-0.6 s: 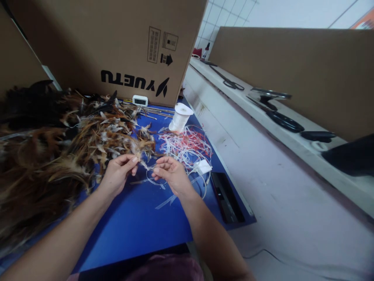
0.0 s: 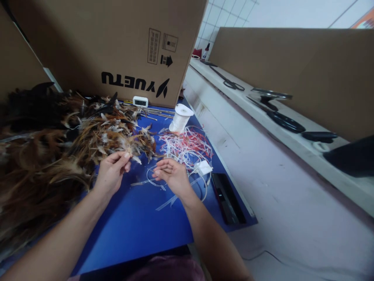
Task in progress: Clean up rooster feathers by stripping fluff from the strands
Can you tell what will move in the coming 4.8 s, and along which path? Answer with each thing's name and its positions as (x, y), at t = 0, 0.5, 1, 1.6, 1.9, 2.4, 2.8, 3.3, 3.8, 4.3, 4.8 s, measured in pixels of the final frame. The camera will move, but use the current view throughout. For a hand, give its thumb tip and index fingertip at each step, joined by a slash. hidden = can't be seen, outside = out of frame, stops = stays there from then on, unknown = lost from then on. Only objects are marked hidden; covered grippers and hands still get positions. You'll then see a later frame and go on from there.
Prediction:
small bunch of brown feathers: (128, 147) (144, 153) (147, 156) (155, 169) (157, 170) (155, 172) (154, 174) (154, 175) (154, 172) (121, 143) (119, 143)
left hand: (132, 156)/(131, 157) (141, 163)/(140, 167) (145, 165)/(144, 171) (151, 175)/(149, 184) (152, 175)/(148, 185) (152, 174)/(146, 185) (152, 176)/(146, 187) (152, 176)/(147, 186) (149, 175)/(145, 183) (126, 152)/(124, 159) (125, 152)/(125, 157)
right hand: (155, 171)/(158, 166) (153, 170)/(151, 169) (156, 169)/(156, 171) (157, 165)/(158, 169) (155, 169)/(158, 175) (156, 173)/(157, 178) (157, 174)/(156, 178) (155, 174)/(156, 179) (158, 169)/(155, 170) (161, 162)/(156, 161) (154, 146)/(155, 145)

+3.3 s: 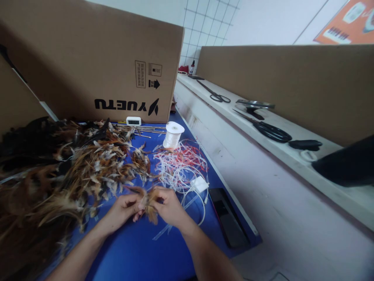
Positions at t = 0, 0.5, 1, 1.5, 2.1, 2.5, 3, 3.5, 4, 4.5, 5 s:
small bunch of brown feathers: (147, 202) (147, 199) (112, 173) (110, 173) (112, 174) (118, 174) (121, 174) (123, 174) (122, 174) (129, 176) (129, 176)
long brown feather: hidden hidden hidden hidden (146, 175) (139, 186) (141, 193) (141, 198) (141, 199) (144, 189) (147, 187)
left hand: (145, 205)/(141, 215) (142, 203)/(139, 212) (117, 182)/(116, 189) (116, 183)/(117, 186) (118, 183)/(117, 187) (120, 183)/(121, 186) (124, 184)/(124, 186) (125, 184)/(126, 186) (125, 184)/(125, 187) (131, 187)/(130, 189) (131, 186)/(131, 190)
right hand: (149, 201)/(149, 207) (151, 196)/(148, 198) (154, 185)/(150, 184) (148, 167)/(149, 165) (150, 172)/(151, 171) (146, 195)/(148, 186) (146, 201)/(146, 195) (147, 204)/(143, 201) (146, 200)/(145, 205) (150, 189)/(149, 191) (156, 186)/(154, 190)

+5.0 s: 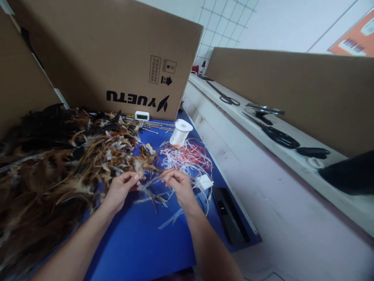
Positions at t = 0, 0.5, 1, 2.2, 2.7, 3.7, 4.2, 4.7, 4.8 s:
small bunch of brown feathers: (139, 166) (138, 166) (135, 166) (150, 174) (152, 175) (152, 178) stops
long brown feather: (157, 178) (159, 175) (161, 173) (162, 181) (165, 180) (166, 185) stops
left hand: (141, 176)/(140, 180) (139, 175)/(138, 179) (138, 174)/(136, 179) (149, 183)/(148, 189) (150, 186)/(147, 191) (151, 190)/(148, 196) (151, 191)/(147, 197) (149, 188)/(147, 196) (147, 187)/(145, 195)
right hand: (165, 178)/(164, 182) (166, 176)/(165, 180) (168, 176)/(166, 181) (152, 186)/(153, 185) (157, 183)/(158, 182) (154, 186)/(154, 186) (154, 188)/(153, 188) (159, 180)/(161, 175) (161, 178)/(162, 174)

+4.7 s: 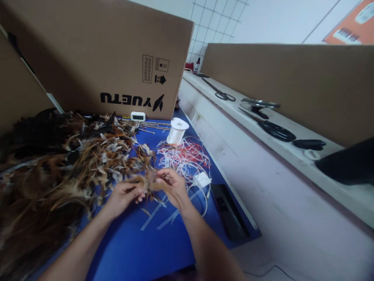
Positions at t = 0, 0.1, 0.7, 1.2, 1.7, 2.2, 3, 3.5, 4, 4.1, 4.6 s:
small bunch of brown feathers: (148, 180) (148, 180) (133, 168) (123, 167) (120, 165) (123, 166) (121, 165) (132, 169) (147, 175) stops
slender brown feather: hidden hidden hidden (142, 189) (148, 181) (152, 183) (147, 180) (154, 182) (163, 193) stops
left hand: (145, 189)/(144, 197) (143, 188)/(142, 196) (135, 180)/(134, 186) (130, 177)/(127, 182) (127, 173)/(126, 176) (131, 174)/(129, 178) (126, 174)/(124, 175) (136, 177)/(137, 181) (142, 183)/(143, 183) stops
right hand: (156, 181)/(157, 175) (157, 178)/(158, 174) (143, 189)/(142, 180) (145, 190)/(143, 196) (152, 182)/(151, 188) (151, 184)/(152, 187) (141, 190)/(143, 180) (150, 181)/(148, 181) (153, 183)/(147, 182) (153, 183)/(147, 182) (152, 183)/(148, 187)

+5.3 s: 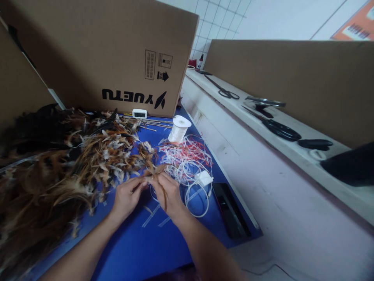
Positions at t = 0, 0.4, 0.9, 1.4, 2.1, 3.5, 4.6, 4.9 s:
small bunch of brown feathers: (155, 172) (144, 172) (130, 167) (116, 163) (129, 163) (140, 166) stops
right hand: (153, 181)/(150, 187) (157, 180)/(154, 176) (174, 171)/(172, 166) (165, 182)/(162, 182) (173, 187)/(170, 189) (184, 216)/(182, 222) (180, 172)/(178, 171) (183, 168)/(182, 171)

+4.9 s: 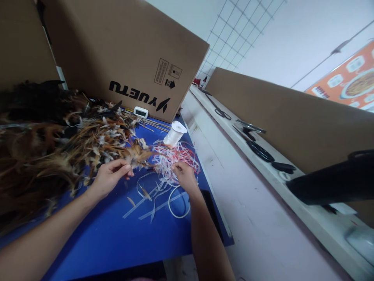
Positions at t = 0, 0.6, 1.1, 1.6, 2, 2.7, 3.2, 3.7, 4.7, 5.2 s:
small bunch of brown feathers: (136, 157) (136, 157) (136, 157) (136, 157) (136, 157) (137, 156) (134, 155) (142, 165) (143, 162) (142, 168)
short red string: hidden hidden hidden (189, 150) (184, 154) (193, 147) (176, 157) (151, 171) (149, 176) (141, 174)
left hand: (131, 167)/(131, 173) (131, 166)/(131, 172) (130, 166)/(130, 171) (131, 166)/(130, 172) (130, 166)/(130, 172) (132, 166)/(131, 172) (131, 166)/(130, 171) (142, 177)/(140, 180) (140, 173)/(140, 177) (140, 180)/(143, 183)
right hand: (173, 168)/(172, 170) (178, 171)/(177, 172) (176, 160)/(176, 163) (189, 151)/(189, 153) (182, 157)/(182, 157) (197, 147)/(195, 148) (179, 161)/(178, 159) (160, 170)/(155, 169) (158, 177)/(154, 180) (143, 166)/(143, 169)

